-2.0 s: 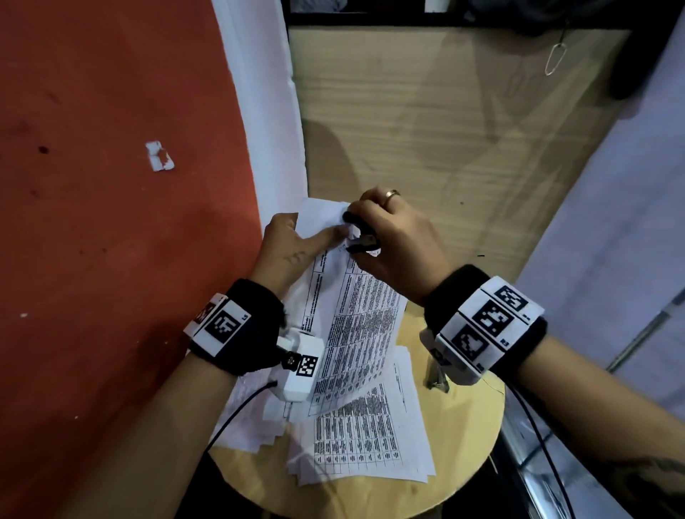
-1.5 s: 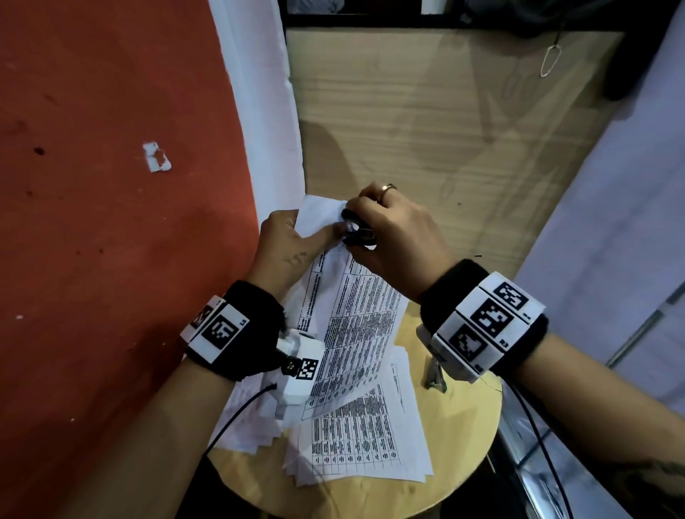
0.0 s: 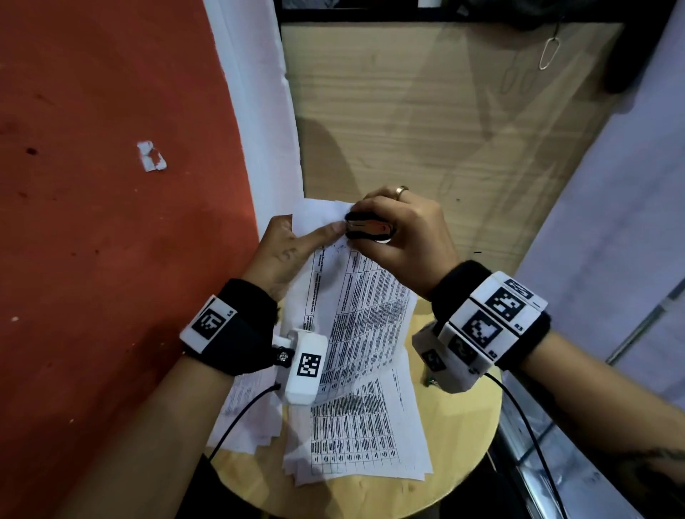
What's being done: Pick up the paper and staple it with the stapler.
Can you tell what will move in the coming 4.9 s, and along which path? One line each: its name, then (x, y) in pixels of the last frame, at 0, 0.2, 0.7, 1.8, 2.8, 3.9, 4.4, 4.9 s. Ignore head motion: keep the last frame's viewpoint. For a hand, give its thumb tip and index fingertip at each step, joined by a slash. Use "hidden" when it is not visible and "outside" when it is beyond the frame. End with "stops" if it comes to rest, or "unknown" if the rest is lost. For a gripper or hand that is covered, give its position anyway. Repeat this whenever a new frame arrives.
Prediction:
small black stapler: (368, 227) (372, 227) (385, 233) (385, 247) (373, 227) (367, 231) (375, 230) (388, 221)
printed paper set: (349, 305) (355, 302) (350, 292) (360, 282) (374, 295) (366, 303) (372, 300) (362, 303)
left hand: (353, 222)/(347, 221) (348, 222)/(347, 219) (343, 214)/(339, 222) (355, 229)/(310, 159) (370, 212)/(353, 224) (364, 216)/(340, 229) (369, 220)/(355, 231) (360, 221)/(364, 217)
right hand: (352, 235)/(352, 214) (357, 232)/(354, 213) (376, 239)/(378, 228) (369, 277)/(364, 243) (367, 244)/(360, 208) (362, 237)/(357, 218) (367, 234)/(365, 218) (363, 230)/(367, 205)

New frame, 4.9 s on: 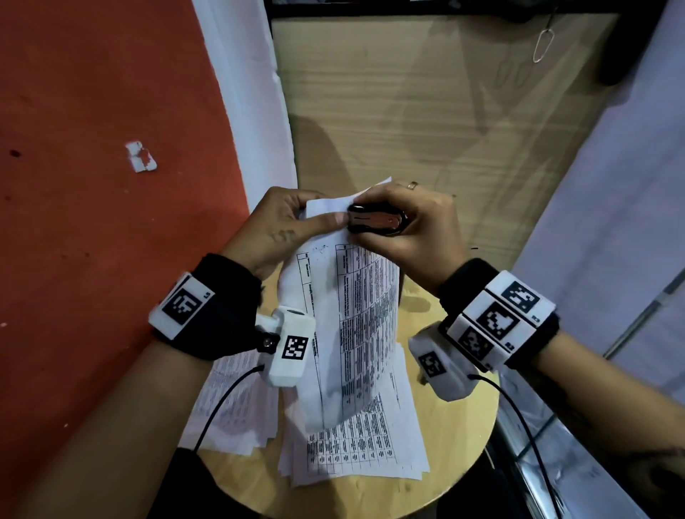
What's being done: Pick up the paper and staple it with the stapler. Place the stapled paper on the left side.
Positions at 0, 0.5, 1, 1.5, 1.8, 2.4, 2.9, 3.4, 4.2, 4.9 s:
small black stapler: (377, 219) (380, 224) (398, 253) (409, 240) (401, 245) (378, 383) (378, 397) (390, 400) stops
printed paper set: (348, 305) (359, 291) (341, 298) (355, 280) (322, 274) (215, 372) (223, 385) (200, 381) stops
printed paper set: (353, 441) (353, 441) (353, 441) (353, 441) (353, 441) (353, 441) (353, 441) (353, 441) (358, 327) (358, 331)
left hand: (348, 220)/(352, 216) (346, 208)/(330, 222) (344, 226)/(320, 234) (339, 265)/(307, 230) (281, 250)/(278, 241) (175, 347)/(172, 347) (199, 341)/(180, 335) (343, 389)/(313, 360) (343, 360)/(328, 371) (328, 375)/(316, 367)
right hand: (351, 230)/(355, 203) (366, 229)/(367, 214) (378, 273)/(379, 242) (386, 267)/(385, 235) (372, 270)/(382, 239) (362, 386)/(371, 396) (366, 397)/(379, 405) (375, 398)/(385, 407) (372, 395)/(383, 407) (376, 401)/(387, 404)

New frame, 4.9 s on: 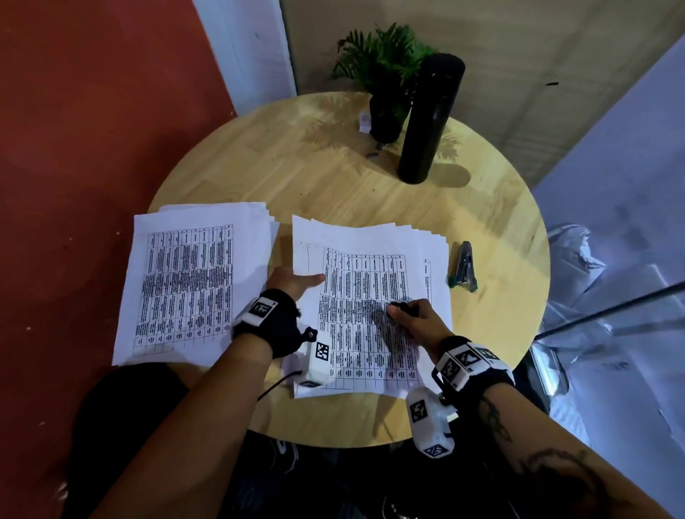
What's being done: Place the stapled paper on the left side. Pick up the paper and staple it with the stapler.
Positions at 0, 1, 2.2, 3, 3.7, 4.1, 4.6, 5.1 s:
small black stapler: (405, 308) (436, 193) hidden hidden hidden hidden hidden (487, 35)
printed paper set: (364, 310) (356, 237) hidden hidden hidden hidden hidden (359, 207)
left hand: (327, 276)/(313, 263) (317, 235)/(309, 214) unknown
right hand: (387, 306)/(401, 309) (401, 226)/(410, 178) unknown

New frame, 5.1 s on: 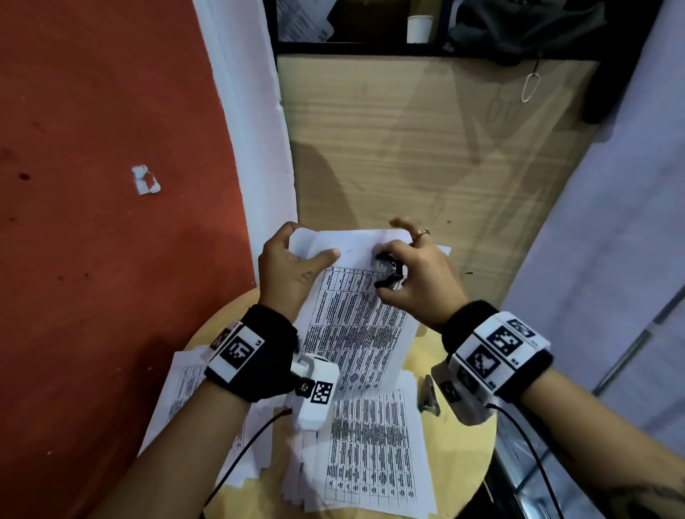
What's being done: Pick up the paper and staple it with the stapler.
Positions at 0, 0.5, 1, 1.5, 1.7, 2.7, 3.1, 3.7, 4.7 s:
small black stapler: (391, 271) (380, 265) (366, 264) (369, 268) (369, 262) (369, 266) (369, 270) (374, 269) (369, 262)
printed paper set: (355, 316) (361, 319) (366, 341) (363, 345) (352, 343) (352, 352) (353, 356) (359, 350) (341, 341)
left hand: (346, 242)/(314, 240) (353, 260)/(330, 251) (363, 255)/(341, 247) (359, 261)/(344, 246) (352, 261)/(345, 245) (351, 262)/(347, 246) (350, 266)/(345, 248) (364, 268)/(348, 251) (351, 265)/(344, 254)
right hand: (378, 291)/(376, 259) (361, 290)/(362, 257) (358, 275)/(350, 245) (358, 271)/(356, 255) (359, 271)/(355, 245) (359, 275)/(354, 249) (358, 278)/(354, 257) (354, 280)/(354, 255) (345, 263)/(346, 272)

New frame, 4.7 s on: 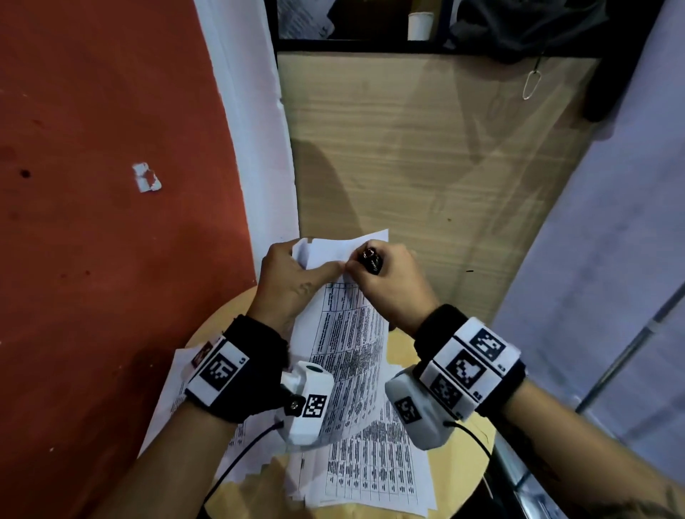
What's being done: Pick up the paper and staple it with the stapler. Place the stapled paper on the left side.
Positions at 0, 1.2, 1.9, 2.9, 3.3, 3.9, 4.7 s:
small black stapler: (370, 259) (397, 283) (389, 289) hidden hidden hidden (408, 314)
printed paper set: (342, 337) (335, 326) (304, 313) (220, 405) (214, 396) stops
printed paper set: (371, 460) (371, 460) (371, 460) (371, 460) (371, 460) (374, 346) (380, 345)
left hand: (352, 261)/(345, 251) (341, 262)/(315, 256) (278, 257)/(264, 237) (183, 377)/(169, 374) (334, 389)/(316, 374) (344, 397)/(331, 393) (332, 369)/(324, 365)
right hand: (346, 260)/(347, 269) (382, 290)/(386, 293) (357, 297)/(364, 289) (368, 450)/(383, 415) (372, 451)/(377, 437) (370, 445)/(377, 433) (397, 316)/(398, 312)

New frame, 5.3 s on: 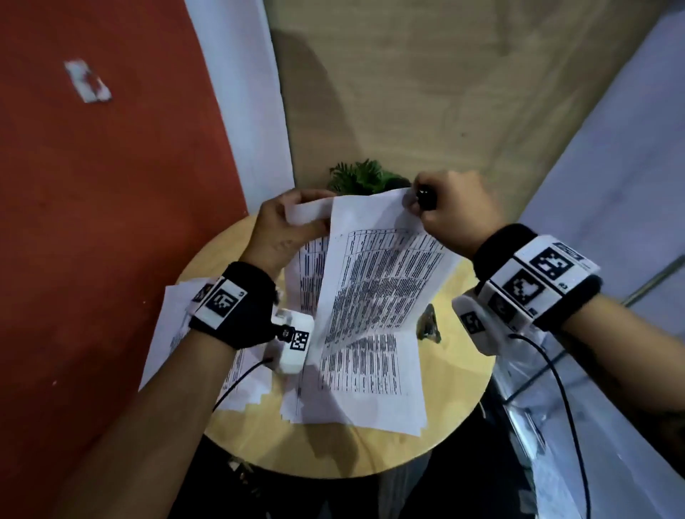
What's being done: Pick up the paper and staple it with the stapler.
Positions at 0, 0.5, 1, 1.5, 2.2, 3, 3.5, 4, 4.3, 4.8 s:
small black stapler: (426, 197) (457, 155) (494, 104) (401, 151) (381, 141) (373, 150) (373, 146) (387, 139) (389, 156) (382, 175)
printed paper set: (375, 273) (400, 249) (405, 239) (380, 250) (389, 255) (355, 249) (359, 259) (373, 233) (342, 209) (339, 231)
left hand: (347, 224)/(332, 199) (343, 177)/(306, 151) (371, 156)/(344, 168) (363, 149)/(342, 154) (370, 142)/(357, 148) (365, 142)/(363, 127) (344, 151)/(354, 128) (354, 125)/(349, 125) (332, 123)/(321, 129) (331, 147)/(321, 151)
right hand: (412, 206)/(405, 204) (444, 166)/(436, 166) (457, 89)/(458, 96) (365, 181)/(375, 127) (355, 166)/(367, 109) (354, 161)/(359, 120) (346, 155)/(356, 122) (350, 158)/(369, 119) (368, 166)/(382, 140) (372, 206)/(366, 168)

